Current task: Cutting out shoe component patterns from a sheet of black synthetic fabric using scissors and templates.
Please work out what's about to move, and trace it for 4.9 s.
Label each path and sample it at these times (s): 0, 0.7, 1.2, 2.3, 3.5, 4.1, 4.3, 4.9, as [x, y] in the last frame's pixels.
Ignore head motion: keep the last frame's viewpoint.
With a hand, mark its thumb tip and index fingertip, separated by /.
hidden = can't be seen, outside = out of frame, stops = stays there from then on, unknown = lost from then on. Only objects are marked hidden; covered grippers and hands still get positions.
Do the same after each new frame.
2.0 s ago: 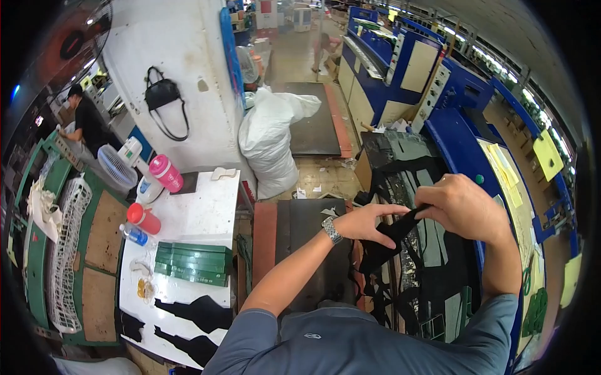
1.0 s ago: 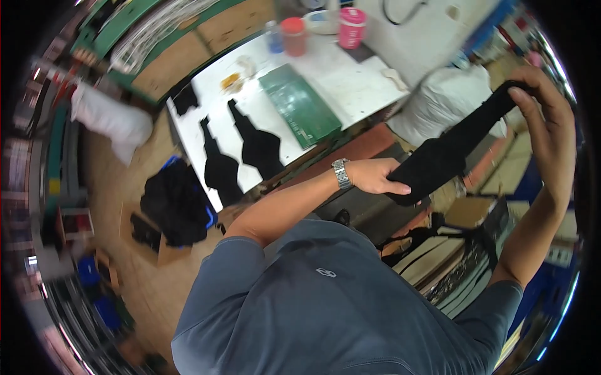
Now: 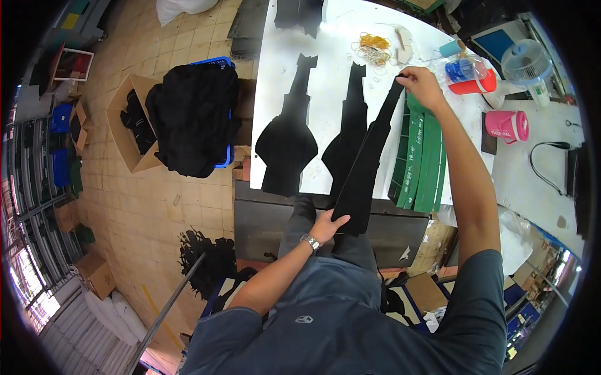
long black fabric cutout: [369, 155] [348, 133] [353, 135] hidden hidden hidden hidden hidden
stack of black fabric cutouts: [346, 142] [346, 142] [346, 142] [352, 137] [350, 156] stops
left hand: [349, 217]/[348, 213] [343, 191]/[341, 199] [332, 186]/[322, 184] [346, 135]/[354, 143] [337, 143]/[323, 133] [331, 154]/[322, 147] [332, 162]/[323, 161] [340, 159]/[331, 158]
right hand: [398, 79]/[401, 78] [349, 72]/[352, 63] [366, 168]/[370, 161] [346, 101]/[360, 91] [371, 179]/[376, 169] [367, 159]/[374, 155] [368, 162]/[374, 157] [360, 157]/[363, 156]

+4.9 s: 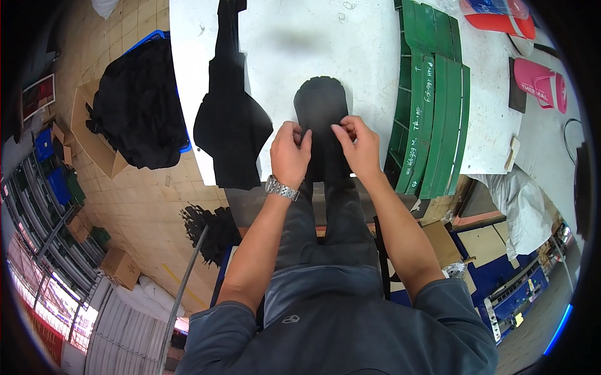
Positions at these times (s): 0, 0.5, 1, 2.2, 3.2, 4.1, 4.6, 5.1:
stack of black fabric cutouts: [322, 124] [320, 121] [326, 123] [556, 188] hidden [469, 362] outside [510, 374]
left hand: [310, 131]/[297, 131] [312, 131]/[308, 126] [322, 123]/[289, 118] [516, 179]/[504, 136] outside/[539, 332] outside unknown
right hand: [339, 125]/[344, 123] [328, 121]/[344, 122] [338, 126]/[362, 111] [541, 283]/[552, 287] unknown

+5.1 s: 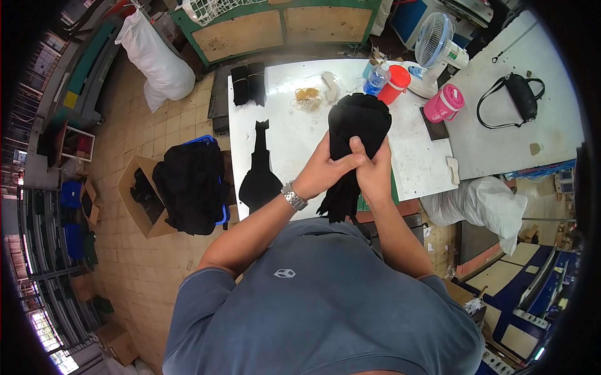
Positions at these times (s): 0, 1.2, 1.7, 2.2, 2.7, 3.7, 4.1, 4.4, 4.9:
stack of black fabric cutouts: [355, 145] [338, 171] [347, 168] [349, 168] [348, 171] [351, 173] [347, 171] [347, 168] [354, 179]
left hand: [363, 156]/[351, 125] [305, 152]/[330, 151] [332, 164]/[339, 161] [322, 158]/[336, 160] [336, 159]/[330, 160] [358, 165]/[340, 156] [350, 164]/[334, 156] [343, 166]/[322, 154] [329, 165]/[342, 164]
right hand: [350, 138]/[357, 122] [347, 160]/[340, 144] [358, 154]/[345, 140] [351, 159]/[352, 139] [343, 166]/[349, 144] [366, 165]/[370, 163] [357, 164]/[361, 158] [353, 168]/[357, 163] [396, 146]/[398, 137]

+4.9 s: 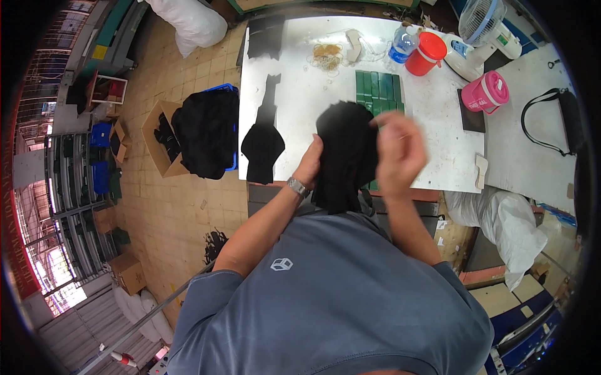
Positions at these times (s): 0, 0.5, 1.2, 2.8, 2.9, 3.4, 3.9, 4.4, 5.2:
stack of black fabric cutouts: [345, 153] [349, 146] [334, 140] [341, 147] [341, 148] [345, 149] [346, 151] [345, 152] [345, 147]
left hand: [315, 133]/[337, 133] [351, 139]/[344, 126] [340, 130]/[323, 123] [337, 154]/[339, 130] [330, 150]/[338, 132] [320, 139]/[337, 137] [324, 139]/[341, 140] [330, 143]/[341, 136] [341, 141]/[344, 135]
right hand: [378, 128]/[386, 117] [368, 134]/[371, 122] [353, 131]/[357, 126] [339, 133]/[340, 119] [341, 133]/[341, 120] [346, 134]/[344, 122] [338, 144]/[344, 123] [336, 143]/[343, 122] [344, 124]/[353, 117]

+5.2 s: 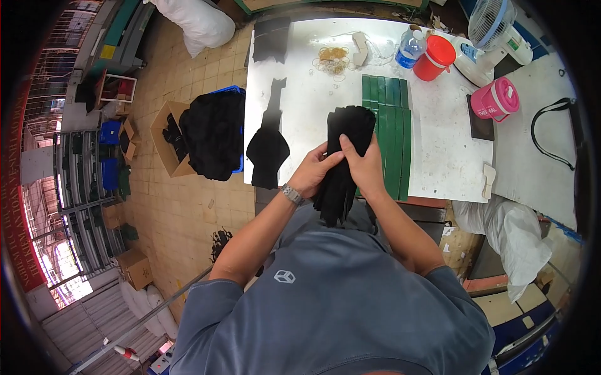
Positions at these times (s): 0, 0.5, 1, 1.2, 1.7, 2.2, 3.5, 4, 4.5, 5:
stack of black fabric cutouts: [345, 159] [326, 152] [278, 160] [277, 185] [272, 171] [280, 143] [202, 170] [245, 167] [274, 166] [294, 142]
yellow rubber band: hidden hidden hidden hidden hidden [313, 137] [237, 209] [268, 179] [284, 164] [299, 138]
left hand: [341, 153]/[344, 146] [327, 158]/[330, 153] [287, 171]/[294, 169] [280, 187]/[286, 185] [274, 173]/[277, 169] [291, 150]/[294, 140] [224, 176]/[228, 150] [271, 183]/[277, 167] [291, 171]/[293, 164] [286, 150]/[290, 152]
right hand: [343, 137]/[354, 128] [325, 139]/[339, 137] [334, 80]/[337, 76] [316, 68]/[318, 64] [293, 88]/[295, 89] [315, 132]/[312, 125] [269, 302]/[293, 127] [221, 214]/[219, 153] [295, 170]/[310, 153] [306, 134]/[307, 135]

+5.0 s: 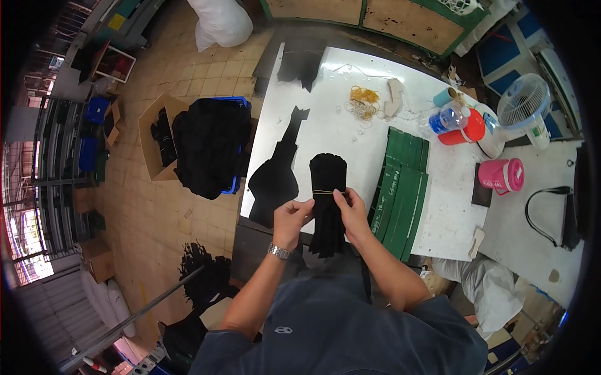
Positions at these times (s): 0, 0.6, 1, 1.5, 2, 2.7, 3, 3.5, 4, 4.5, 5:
stack of black fabric cutouts: [328, 201] [339, 69] [320, 83] [312, 86] [312, 86] [312, 86] [312, 86] [312, 86] [312, 86] [312, 86] hidden
stack of black fabric cutouts: [277, 174] [277, 174] [277, 174] [277, 174] [280, 178] [274, 176] [255, 171] [263, 181] [266, 172] [270, 171] [265, 172]
yellow rubber band: [327, 192] [346, 58] hidden hidden hidden hidden hidden hidden hidden hidden hidden
left hand: [311, 203]/[313, 205] [250, 230]/[253, 229] [252, 210]/[252, 207] [268, 206]/[265, 200] [265, 226]/[261, 221] [269, 220]/[263, 224] [263, 207]/[244, 198] [269, 219]/[272, 214] [271, 209]/[273, 207] [266, 199]/[256, 205] [261, 149]/[282, 166]
right hand: [337, 191]/[335, 189] [337, 68]/[354, 61] [336, 74]/[349, 62] [302, 143]/[315, 139] [290, 146]/[308, 142] [288, 142]/[306, 129] [276, 152]/[291, 125] [265, 172]/[287, 132] [285, 131]/[299, 105] [292, 128]/[308, 106] [273, 166]/[291, 132]

